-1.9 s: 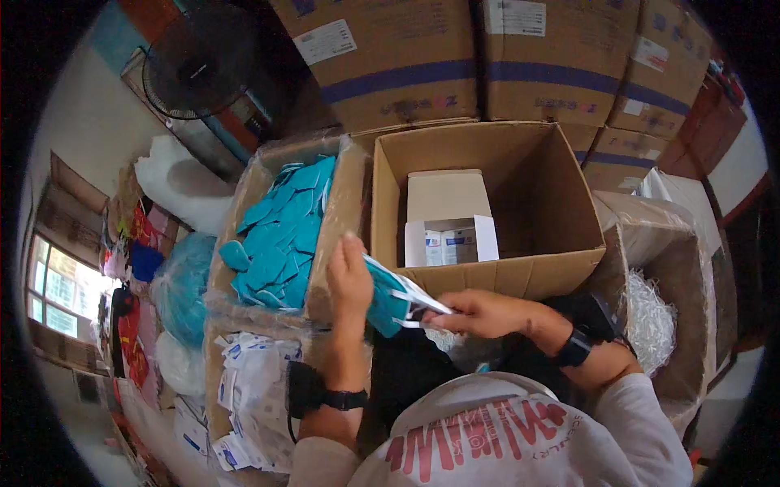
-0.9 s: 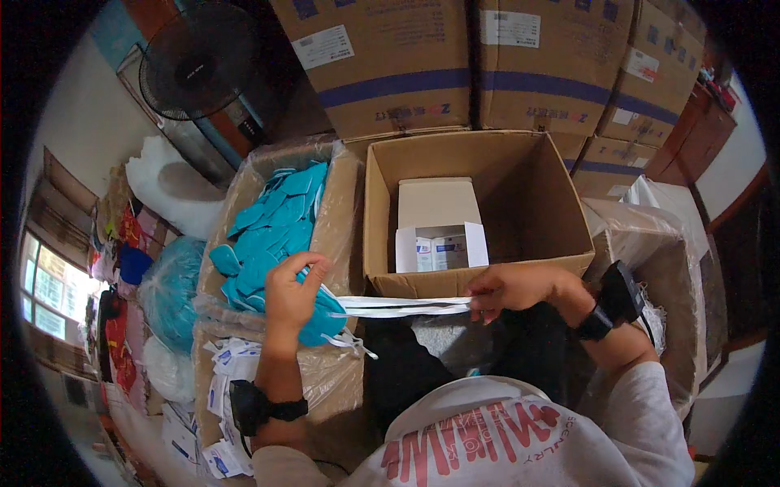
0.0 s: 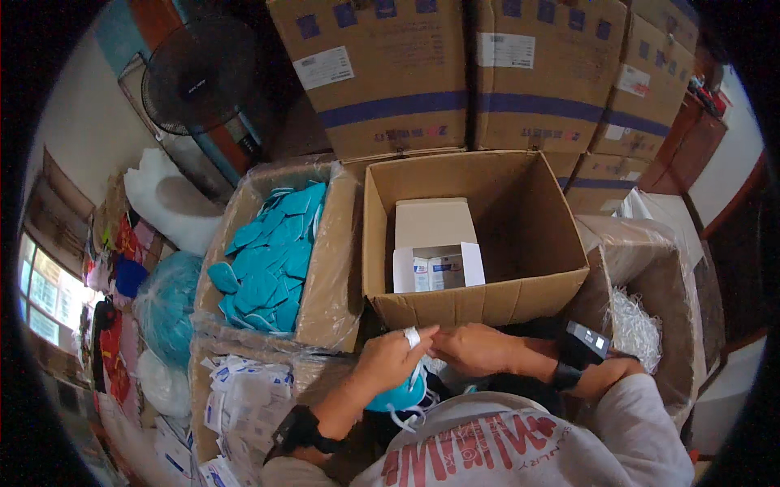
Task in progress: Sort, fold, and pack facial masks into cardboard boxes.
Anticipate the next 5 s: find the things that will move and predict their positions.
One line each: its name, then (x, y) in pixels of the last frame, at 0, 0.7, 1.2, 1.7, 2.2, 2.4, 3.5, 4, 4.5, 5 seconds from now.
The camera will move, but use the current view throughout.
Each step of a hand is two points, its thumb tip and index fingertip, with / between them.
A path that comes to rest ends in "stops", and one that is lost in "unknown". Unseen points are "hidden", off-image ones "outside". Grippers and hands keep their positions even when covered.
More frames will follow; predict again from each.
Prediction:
bunch of teal masks with white straps: (400, 390) (352, 374) (366, 301) (338, 274) (318, 272) (310, 273) (384, 402) (404, 410) (394, 395) (362, 398)
left hand: (427, 345)/(431, 333) (344, 307)/(350, 333) (331, 192)/(355, 220) (293, 190)/(315, 200) (269, 202)/(290, 211) (260, 207)/(279, 215) (420, 361)/(422, 350) (438, 377)/(427, 375) (460, 419)/(460, 409) (377, 374)/(380, 366)
right hand: (437, 359)/(441, 352) (543, 299)/(543, 313) (422, 299)/(402, 338) (412, 359)/(399, 366) (408, 332)/(400, 351) (401, 342)/(389, 356) (422, 347)/(425, 342) (440, 381)/(452, 385) (511, 412)/(521, 420) (561, 411)/(572, 415)

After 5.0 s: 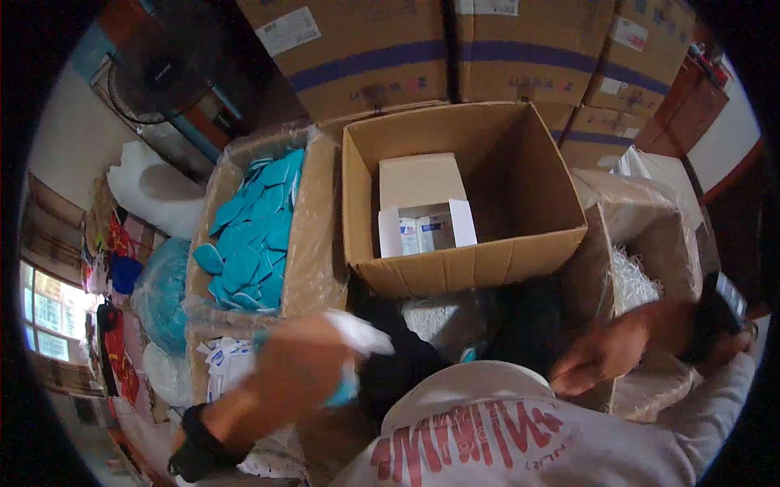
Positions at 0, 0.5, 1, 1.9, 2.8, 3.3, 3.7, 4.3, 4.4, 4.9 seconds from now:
bunch of teal masks with white straps: (341, 380) (366, 367) (374, 363) (365, 326) (390, 252) (344, 247) (343, 250) (371, 257) (371, 253) (347, 288)
left hand: (356, 353)/(359, 345) (406, 328)/(402, 305) (402, 288)/(415, 318) (368, 246)/(368, 261) (359, 156)/(376, 198) (270, 161)/(302, 191) (254, 187)/(294, 204) (332, 186)/(360, 209) (294, 190)/(326, 201) (290, 270)/(312, 263)
right hand: (559, 394)/(570, 396) (489, 312)/(482, 317) (442, 296)/(421, 286) (398, 351)/(397, 341) (365, 346)/(389, 337) (441, 165)/(413, 186) (377, 288)/(365, 299) (333, 352)/(350, 347) (342, 392)/(347, 382) (570, 217)/(560, 220)

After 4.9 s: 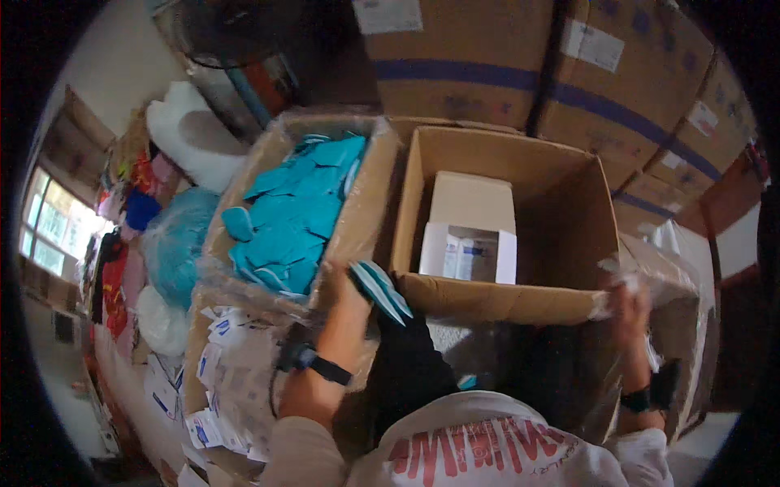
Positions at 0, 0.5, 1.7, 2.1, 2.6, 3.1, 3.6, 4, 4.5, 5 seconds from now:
bunch of teal masks with white straps: (380, 292) (243, 234) hidden hidden hidden hidden hidden hidden hidden hidden
bunch of white and blue mask packets: (477, 259) (477, 259) (476, 282) (476, 279) (474, 225) (471, 290) (451, 339) (418, 389) (359, 345) (400, 339)
bunch of teal masks with white straps: hidden hidden hidden hidden hidden hidden hidden hidden (373, 315) (417, 324)
left hand: (326, 260)/(350, 258) (254, 192)/(253, 195) (421, 292)/(425, 283) (421, 287)/(424, 281) (463, 233)/(460, 220) (479, 250)/(481, 239) (465, 310)/(460, 306) (426, 336)/(424, 337) (338, 283)/(340, 284) (371, 304)/(372, 295)
right hand: (622, 285)/(611, 285) (622, 288)/(626, 282) (469, 272)/(475, 259) (472, 268)/(478, 258) (491, 247)/(495, 226) (510, 257)/(516, 245) (484, 319)/(486, 314) (453, 355)/(453, 348) (455, 404)/(451, 386) (435, 325)/(440, 318)

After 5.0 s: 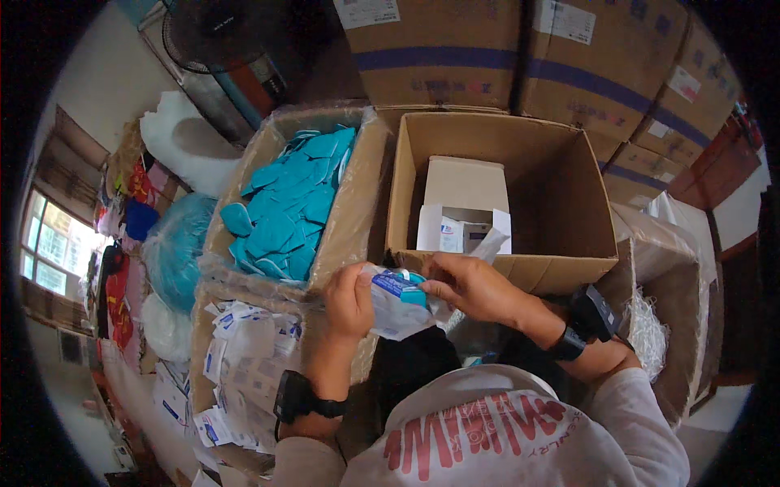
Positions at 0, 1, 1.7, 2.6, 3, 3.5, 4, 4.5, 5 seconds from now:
bunch of white and blue mask packets: (397, 306) (393, 290) (380, 290) (257, 323) (269, 347) hidden hidden hidden hidden
bunch of teal masks with white straps: (413, 290) (495, 333) (452, 323) (517, 164) (506, 201) (469, 277) (509, 320) (498, 310) (472, 277)
left hand: (367, 273)/(368, 266) (354, 261)/(358, 260) (360, 275)/(364, 269) (213, 316)/(217, 310) (292, 352)/(287, 347) (332, 327)/(328, 308) (471, 235)/(478, 223) (472, 291)/(474, 262) (456, 293)/(461, 255)
right hand: (430, 289)/(435, 282) (457, 269)/(449, 268) (415, 279)/(427, 263) (555, 146)/(537, 151) (540, 182)/(529, 185) (481, 237)/(478, 243) (502, 302)/(484, 279) (457, 261)/(445, 223) (494, 253)/(496, 231)

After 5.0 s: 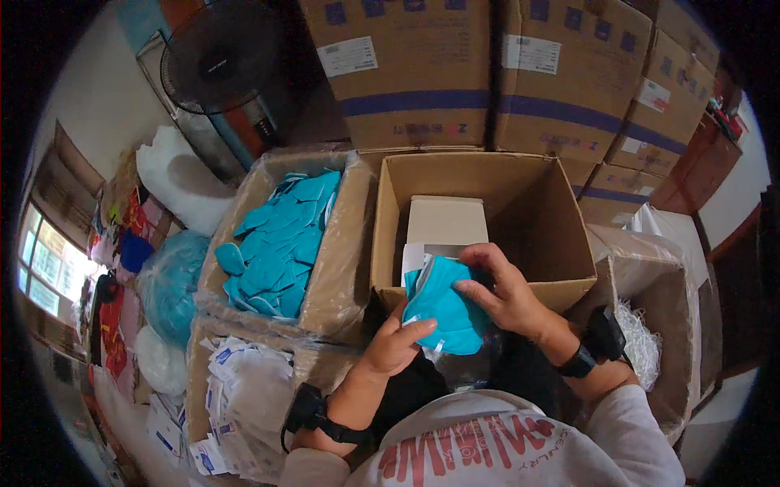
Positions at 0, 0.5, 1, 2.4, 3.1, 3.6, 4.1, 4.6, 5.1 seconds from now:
bunch of teal masks with white straps: (445, 307) (444, 314) (428, 297) (402, 390) (392, 418) (352, 333) (370, 241) (320, 220) (387, 363)
left hand: (431, 322)/(436, 288) (428, 302)/(427, 276) (392, 281)/(385, 258) (445, 357)/(450, 344) (442, 405)/(423, 402) (350, 271)/(358, 291) (352, 154)/(377, 173) (287, 159)/(307, 166) (422, 330)/(416, 315)
right hand: (462, 284)/(463, 264) (451, 296)/(446, 271) (453, 295)/(453, 276) (448, 307)/(438, 302) (493, 400)/(493, 399) (562, 270)/(560, 289) (425, 271)/(405, 306) (440, 314)/(418, 341) (429, 319)/(433, 320)

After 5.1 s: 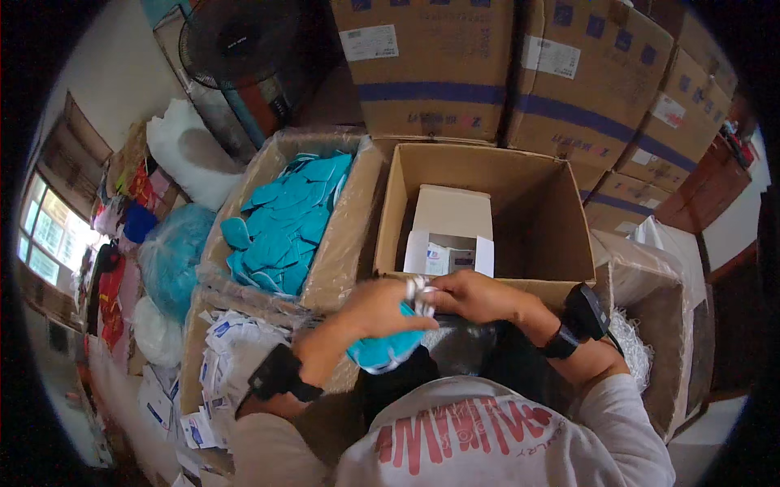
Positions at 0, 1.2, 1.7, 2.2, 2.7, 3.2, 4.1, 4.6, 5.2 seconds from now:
bunch of teal masks with white straps: (385, 345) (396, 406) (415, 390) (400, 353) (398, 348) (385, 312) (384, 220) (382, 243) (385, 232)
left hand: (422, 314)/(417, 300) (451, 399)/(441, 394) (459, 421)/(453, 420) (431, 329)/(425, 314) (437, 336)/(434, 311) (400, 256)/(402, 267) (347, 184)/(361, 199) (335, 204)/(360, 208) (342, 216)/(371, 219)
right hand: (430, 304)/(434, 306) (471, 394)/(473, 390) (529, 409)/(541, 410) (503, 326)/(495, 334) (444, 298)/(433, 292) (448, 308)/(444, 275) (366, 377)/(372, 371) (403, 265)/(394, 265) (366, 335)/(370, 332)

